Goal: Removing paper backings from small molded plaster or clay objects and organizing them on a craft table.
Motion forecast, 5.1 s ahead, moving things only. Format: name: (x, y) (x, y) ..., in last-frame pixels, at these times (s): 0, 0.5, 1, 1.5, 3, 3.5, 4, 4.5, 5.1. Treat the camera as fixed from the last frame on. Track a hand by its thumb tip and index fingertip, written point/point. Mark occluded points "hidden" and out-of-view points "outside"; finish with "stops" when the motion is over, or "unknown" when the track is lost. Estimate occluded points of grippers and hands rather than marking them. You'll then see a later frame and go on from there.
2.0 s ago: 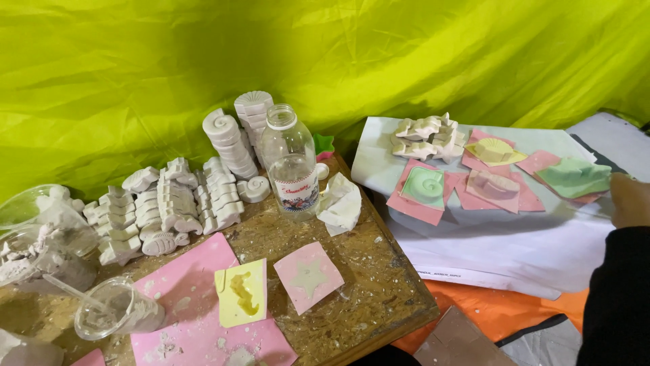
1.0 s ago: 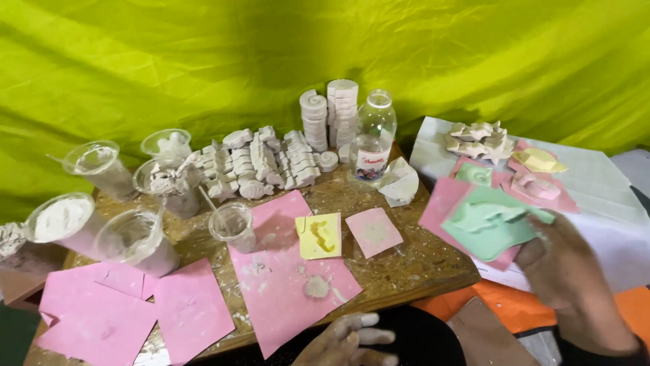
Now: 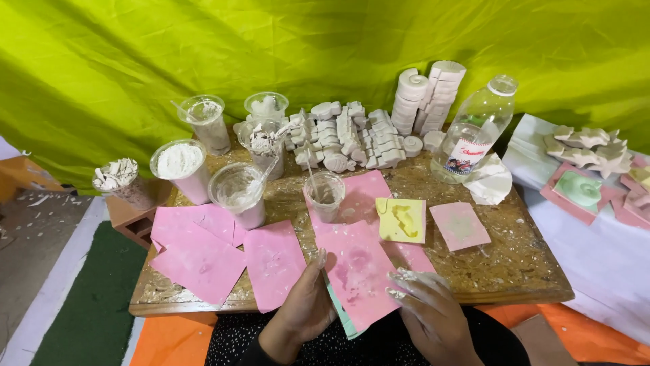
green silicone dolphin mold: (343, 313) (349, 289) (352, 262) (352, 266) (359, 251) (360, 252) (365, 257) (381, 254) (384, 256)
pink paper backing with plaster smudge: (362, 274) (377, 246) (240, 250) (262, 260) stops
plaster dolphin: hidden (344, 283) (345, 255) (344, 261) (350, 247) (351, 248) (357, 252) (377, 250) (379, 253)
yellow silicone seahorse mold: (401, 220) (401, 220) (401, 220) (401, 220) (404, 218) (414, 210) stops
left hand: (326, 252)/(354, 257) (331, 264)/(343, 267) (322, 322)/(333, 323) (329, 251)/(348, 239) (333, 237)/(349, 224) (334, 238)/(338, 236) (344, 241)/(342, 240) (355, 249)/(349, 254) (357, 250)/(353, 255)
right hand: (405, 303)/(393, 292) (405, 268)/(399, 266) (265, 263)/(258, 247) (400, 246)/(405, 229) (423, 246)/(418, 236) (421, 236)/(426, 226) (382, 247)/(380, 243) (400, 236)/(398, 238) (403, 236)/(401, 236)

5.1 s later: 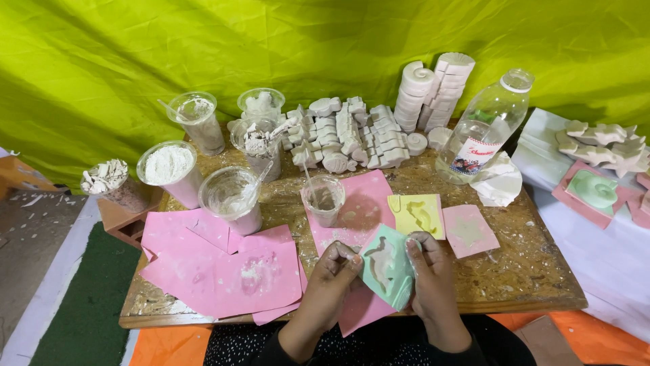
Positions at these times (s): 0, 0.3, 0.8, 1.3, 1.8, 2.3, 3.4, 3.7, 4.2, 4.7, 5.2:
green silicone dolphin mold: (388, 265) (386, 261) (383, 266) (373, 262) (394, 249) (381, 247) (373, 244) (375, 243) (372, 243) (376, 244) (381, 247)
plaster dolphin: (382, 262) (379, 260) (377, 267) (362, 263) (367, 259) (372, 255) (366, 253) (368, 253) (369, 256) (371, 252) (375, 256)
left hand: (359, 260)/(354, 266) (357, 259)/(354, 256) (352, 256)/(350, 258) (343, 249)/(340, 253) (347, 253)/(347, 231) (354, 255)/(349, 261) (345, 254)/(341, 258) (347, 254)/(345, 254) (346, 255)/(341, 260) (351, 253)/(355, 250) (344, 254)/(343, 257)
right hand: (408, 243)/(406, 243) (393, 252)/(392, 244) (396, 249)/(387, 246) (397, 255)/(391, 253) (410, 267)/(411, 262) (401, 253)/(405, 239) (404, 257)/(403, 238) (404, 254)/(406, 242) (406, 254)/(398, 239) (409, 249)/(403, 233) (411, 248)/(410, 231)

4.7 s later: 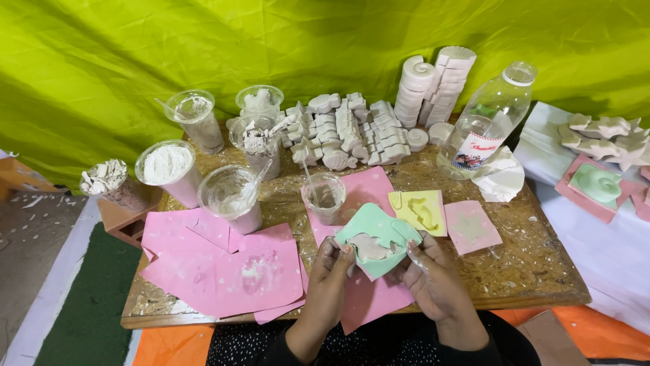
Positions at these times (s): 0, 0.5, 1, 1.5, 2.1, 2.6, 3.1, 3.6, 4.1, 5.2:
green silicone dolphin mold: (376, 240) (380, 243) (375, 243) (401, 227) (361, 254) (366, 251) (360, 255) (363, 254) (376, 247) (386, 257)
plaster dolphin: (371, 248) (375, 252) (376, 246) (388, 241) hidden hidden hidden hidden hidden (360, 249)
left hand: (351, 250)/(354, 246) (343, 250)/(342, 254) (343, 249)/(344, 242) (338, 246)/(349, 237) (334, 225)/(371, 222) (334, 231)/(371, 223) (330, 234)/(372, 226) (325, 232)/(376, 228) (355, 242)/(374, 234) (365, 249)/(363, 232)
right hand: (409, 244)/(403, 228) (411, 243)/(410, 227) (404, 248)/(396, 230) (429, 240)/(428, 227) (374, 290)/(365, 286) (383, 281)/(381, 278) (381, 287)/(378, 278) (387, 280)/(386, 270) (410, 266)/(412, 252) (386, 275)/(394, 270)

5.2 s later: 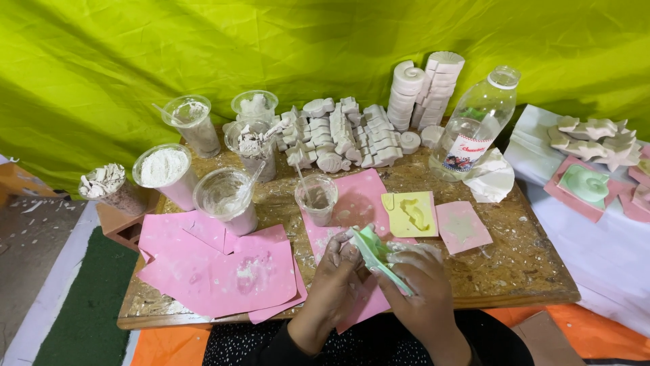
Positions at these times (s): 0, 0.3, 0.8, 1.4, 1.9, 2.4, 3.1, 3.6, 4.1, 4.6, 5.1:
green silicone dolphin mold: (378, 257) (379, 255) (418, 217) (398, 222) stops
plaster dolphin: (352, 250) (356, 249) (361, 262) (356, 249) (339, 247) (356, 260) (371, 245) (373, 255) stops
left hand: (358, 250)/(356, 234) (357, 248)/(354, 229) (342, 248)/(343, 224) (347, 249)/(338, 236) (338, 257)/(325, 250) (349, 274)/(337, 266) (356, 257)/(351, 233) (357, 260)/(355, 244) (361, 260)/(360, 245) stops
right hand: (378, 275)/(385, 270) (382, 271)/(394, 266) (413, 241)/(438, 227) (364, 275)/(372, 255) (360, 277)/(351, 256) (373, 268)/(377, 243) (383, 265)/(394, 239) (377, 279)/(381, 242) (375, 278)/(380, 243) (375, 279)/(378, 243) (376, 279)/(375, 252)

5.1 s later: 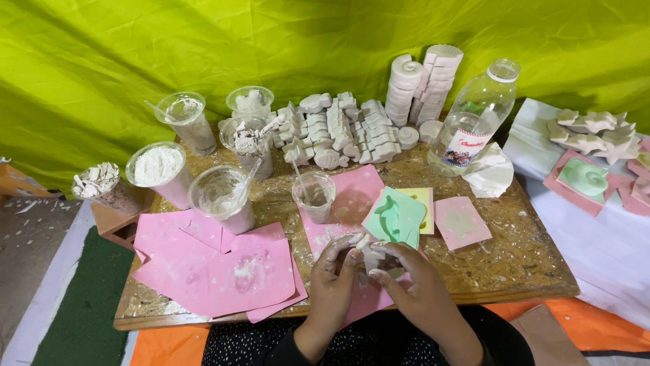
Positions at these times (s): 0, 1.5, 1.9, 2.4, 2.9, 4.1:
plaster dolphin: (371, 253) (387, 249) (386, 253) (408, 168) (377, 93) (364, 86)
left hand: (358, 251)/(362, 237) (363, 260)/(367, 248) (363, 260)/(367, 249) (355, 255)/(365, 249) stops
right hand: (375, 275)/(374, 248) (395, 263)/(410, 237) (397, 269)/(397, 240) (416, 177)/(421, 165) (376, 99)/(382, 83) (368, 90)/(370, 83)

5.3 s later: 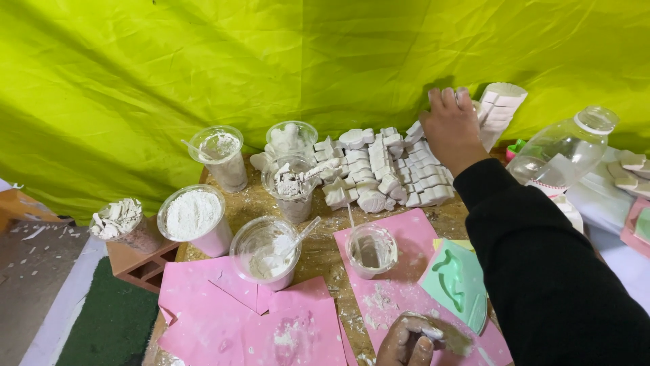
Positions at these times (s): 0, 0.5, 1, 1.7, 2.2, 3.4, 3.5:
green silicone dolphin mold: (454, 284) (454, 284) (454, 284) (467, 257) (469, 262) stops
pink paper backing sheet: (210, 334) (210, 334) (210, 334) (210, 334) (214, 343) (205, 339) (299, 334)
right hand: (438, 131)/(429, 122) (452, 172)/(446, 154) (461, 304)/(467, 265) (473, 301)/(463, 276) (590, 291)/(590, 273) (595, 333)/(574, 291) outside/(517, 310)

